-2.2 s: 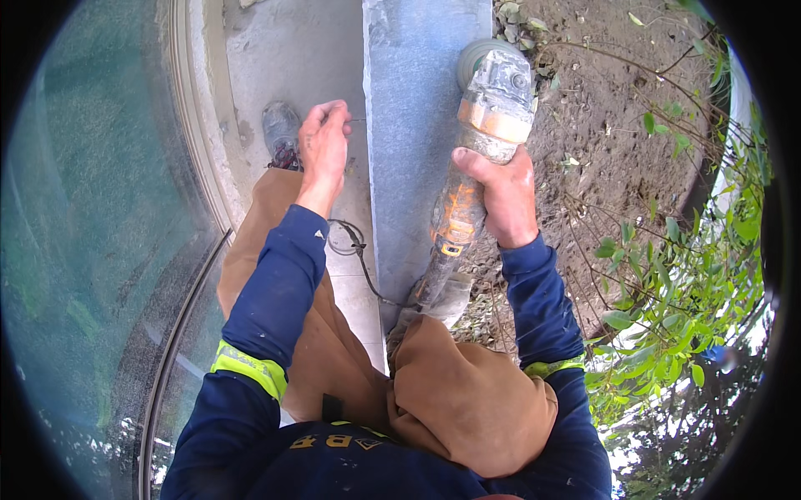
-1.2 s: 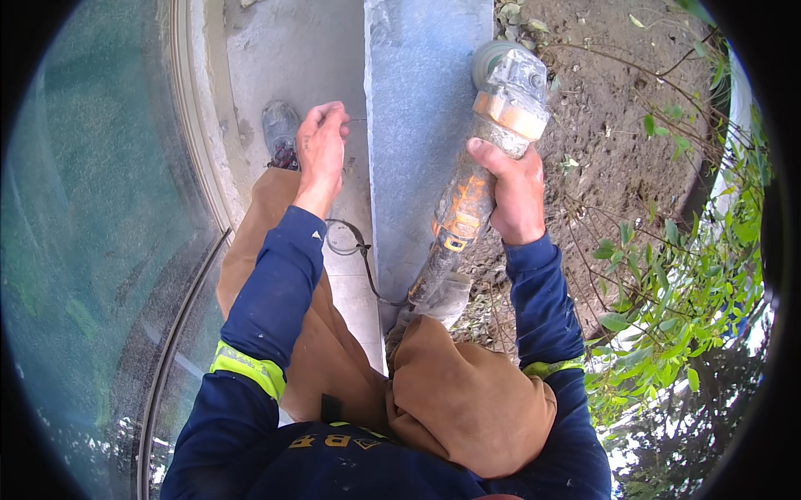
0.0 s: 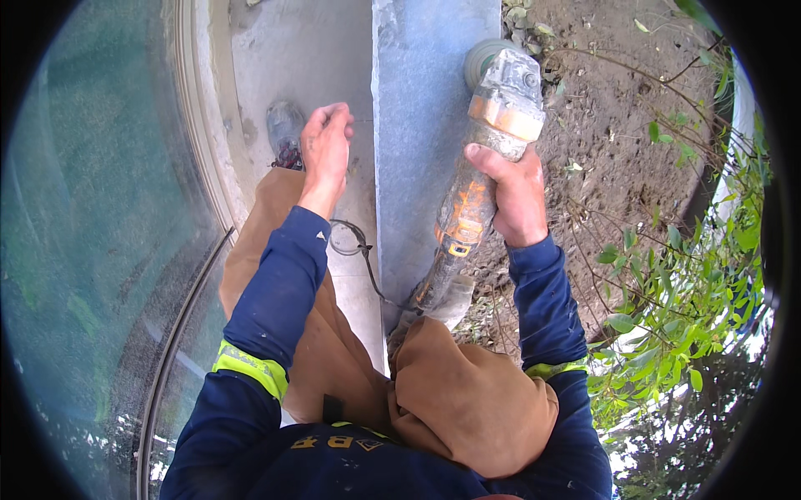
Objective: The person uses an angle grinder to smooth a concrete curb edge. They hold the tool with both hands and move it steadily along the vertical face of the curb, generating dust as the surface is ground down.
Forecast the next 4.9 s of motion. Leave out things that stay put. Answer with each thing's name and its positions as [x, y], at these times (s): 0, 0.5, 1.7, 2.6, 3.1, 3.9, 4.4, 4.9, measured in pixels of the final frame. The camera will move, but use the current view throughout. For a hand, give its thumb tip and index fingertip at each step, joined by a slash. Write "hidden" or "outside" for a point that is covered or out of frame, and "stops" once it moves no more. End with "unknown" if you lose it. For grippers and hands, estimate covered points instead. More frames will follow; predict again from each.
dusty orange corded angle grinder: [482, 169] [490, 169] [494, 157] [497, 141] [507, 131] stops
right hand: [471, 149]/[484, 125] [479, 148]/[489, 124] [492, 124]/[494, 104] [486, 115]/[494, 93] [501, 102]/[502, 85] [498, 97]/[501, 78] [505, 89]/[501, 77] [502, 91]/[500, 78]

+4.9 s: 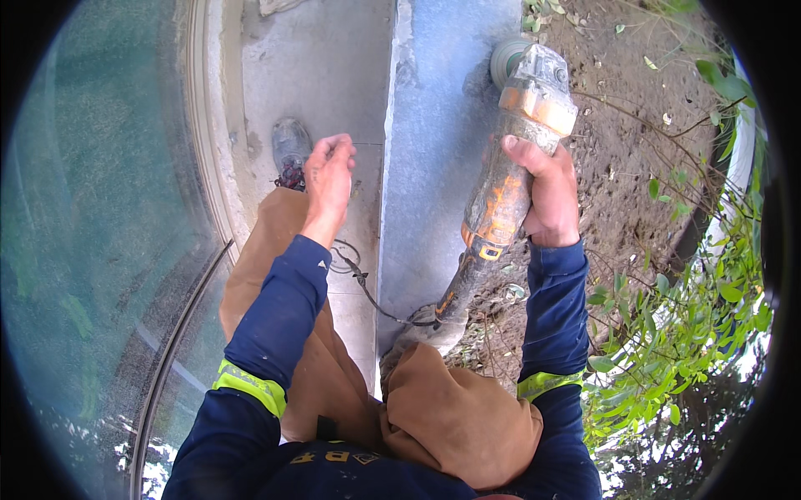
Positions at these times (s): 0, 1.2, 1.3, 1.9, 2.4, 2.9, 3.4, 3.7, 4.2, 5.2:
dusty orange corded angle grinder: [513, 169] [519, 160] [514, 163] [520, 156] [516, 150] [518, 147] [524, 147] [521, 151] [522, 158] [519, 162]
left hand: [346, 139]/[351, 137] [521, 219]/[480, 184] [522, 219]/[481, 184] [522, 214]/[485, 177] [525, 207]/[487, 172] [529, 203]/[489, 169] [529, 204]/[498, 169] [524, 205]/[494, 169] [524, 211]/[494, 175] [524, 216]/[495, 182]
right hand: [512, 135]/[510, 118] [516, 135]/[507, 118] [515, 135]/[506, 118] [517, 128]/[509, 112] [518, 121]/[509, 106] [522, 116]/[511, 103] [529, 119]/[523, 107] [523, 121]/[522, 107] [518, 129]/[522, 114] [516, 136]/[517, 117]

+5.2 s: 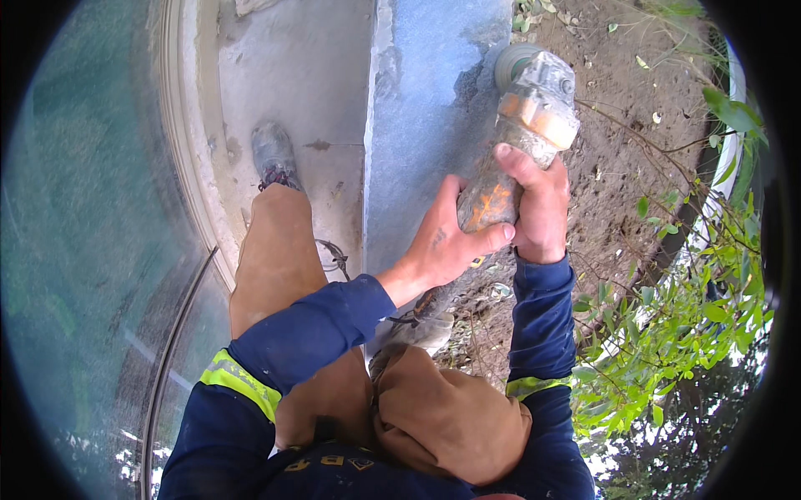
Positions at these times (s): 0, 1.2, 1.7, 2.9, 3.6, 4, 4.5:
dusty orange corded angle grinder: [503, 175] [506, 135] [512, 124] [515, 97] [511, 93] [534, 113] [519, 120]
left hand: [508, 230]/[478, 192] [519, 188]/[483, 153] [524, 179]/[487, 144] [530, 151]/[486, 117] [531, 146]/[487, 119] [539, 169]/[498, 134] [331, 71]/[331, 62]
right hand: [500, 150]/[502, 127] [514, 99]/[503, 89] [519, 89]/[508, 83] [527, 61]/[514, 58] [524, 55]/[508, 52] [543, 78]/[525, 74] [527, 85]/[517, 75]

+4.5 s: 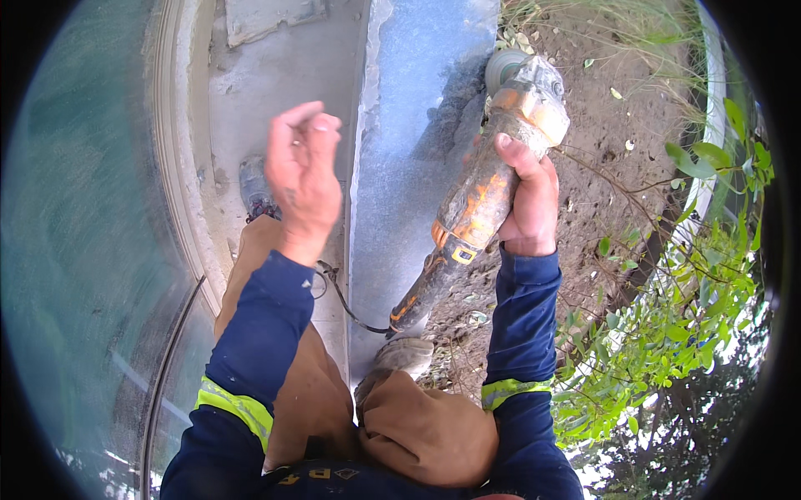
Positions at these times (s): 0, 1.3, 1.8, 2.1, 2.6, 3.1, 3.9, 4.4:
dusty orange corded angle grinder: [496, 169] [498, 144] [497, 150] [497, 153] [495, 166] [492, 185] [494, 173] [490, 195]
left hand: [326, 125]/[325, 113] [388, 135]/[355, 115] stops
right hand: [504, 138]/[496, 124] [505, 111]/[497, 99] [502, 120]/[498, 106] [497, 128]/[496, 109] [490, 139]/[492, 116] [495, 162]/[489, 137] [493, 148]/[488, 131] [489, 165]/[486, 142]

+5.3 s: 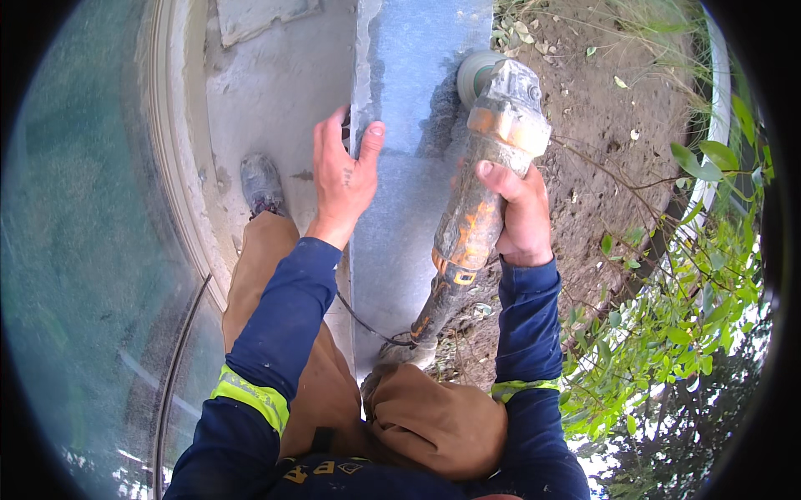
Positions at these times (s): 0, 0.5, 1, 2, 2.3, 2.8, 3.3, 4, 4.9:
dusty orange corded angle grinder: [484, 187] [470, 193] [468, 218] [470, 221] [472, 223] [467, 217] [478, 205] [478, 194] [475, 191]
left hand: [380, 126]/[348, 108] [376, 126]/[344, 108] [450, 246]/[418, 203] [479, 265]/[459, 235] [479, 267]/[459, 239] [480, 262]/[459, 233] [485, 253]/[469, 221] [487, 245]/[469, 212] [485, 241]/[468, 208]
right hand: [481, 166]/[474, 141] [462, 175]/[460, 142] [456, 203]/[457, 167] [463, 204]/[463, 174] [465, 206]/[464, 176] [464, 197]/[460, 169] [475, 184]/[473, 161] [476, 171]/[477, 147] [478, 166]/[475, 145]

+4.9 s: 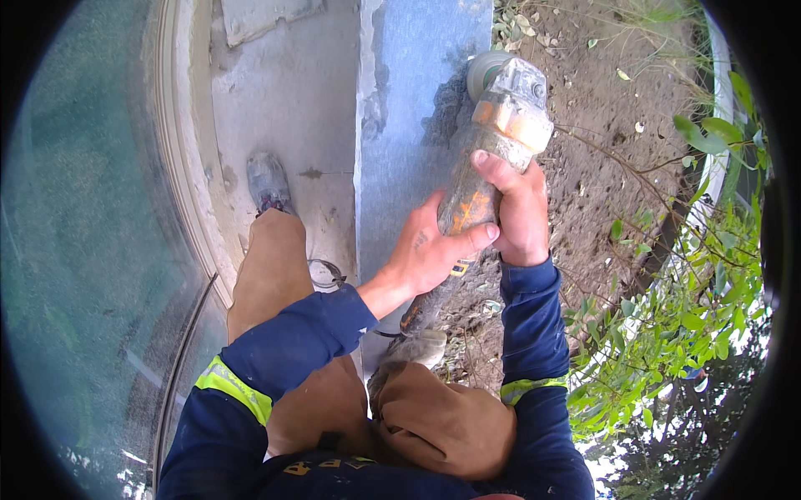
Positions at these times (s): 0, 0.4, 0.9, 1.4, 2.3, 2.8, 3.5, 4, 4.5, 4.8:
dusty orange corded angle grinder: [483, 180] [484, 194] [487, 179] [471, 217] [489, 145] [493, 157] [493, 152] [494, 144] [484, 190] [474, 226]
left hand: [495, 230]/[476, 199] [496, 241]/[472, 209] [499, 232]/[476, 202] [481, 264]/[460, 231] [503, 195]/[479, 172] [507, 204]/[485, 179] [509, 204]/[482, 179] [511, 193]/[486, 171] [499, 240]/[473, 208] [486, 270]/[462, 237]
right hand: [486, 154]/[482, 135] [482, 165]/[477, 146] [488, 154]/[476, 139] [469, 194]/[465, 172] [489, 112]/[475, 105] [494, 122]/[482, 112] [492, 123]/[478, 111] [496, 115]/[481, 105] [483, 163]/[474, 142] [470, 201]/[467, 176]

